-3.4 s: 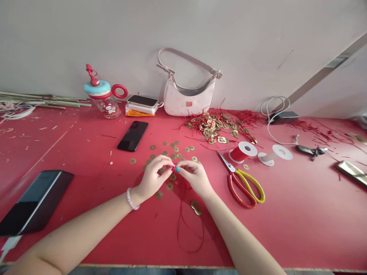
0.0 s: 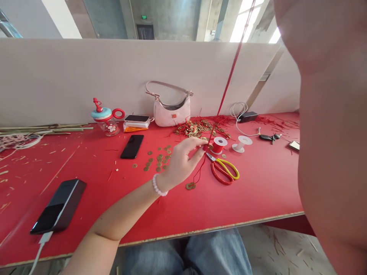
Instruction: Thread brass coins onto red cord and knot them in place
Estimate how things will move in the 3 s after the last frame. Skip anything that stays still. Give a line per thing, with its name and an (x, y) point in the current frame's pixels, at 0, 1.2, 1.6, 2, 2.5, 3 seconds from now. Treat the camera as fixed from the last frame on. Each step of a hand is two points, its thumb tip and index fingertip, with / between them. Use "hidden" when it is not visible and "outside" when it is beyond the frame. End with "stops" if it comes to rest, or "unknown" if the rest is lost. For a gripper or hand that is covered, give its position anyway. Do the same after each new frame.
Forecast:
red cord strand: (225, 95) (250, 94) (223, 128) (205, 151) (180, 183) (181, 187)
brass gourd and coin charm: (191, 186) (194, 187) (197, 191) (200, 193) (203, 198) (203, 198)
left hand: (205, 149)/(209, 146) (189, 186)/(193, 187) (198, 195)/(203, 178) (196, 186)/(201, 174) (171, 157)/(174, 155) (176, 161)/(176, 161)

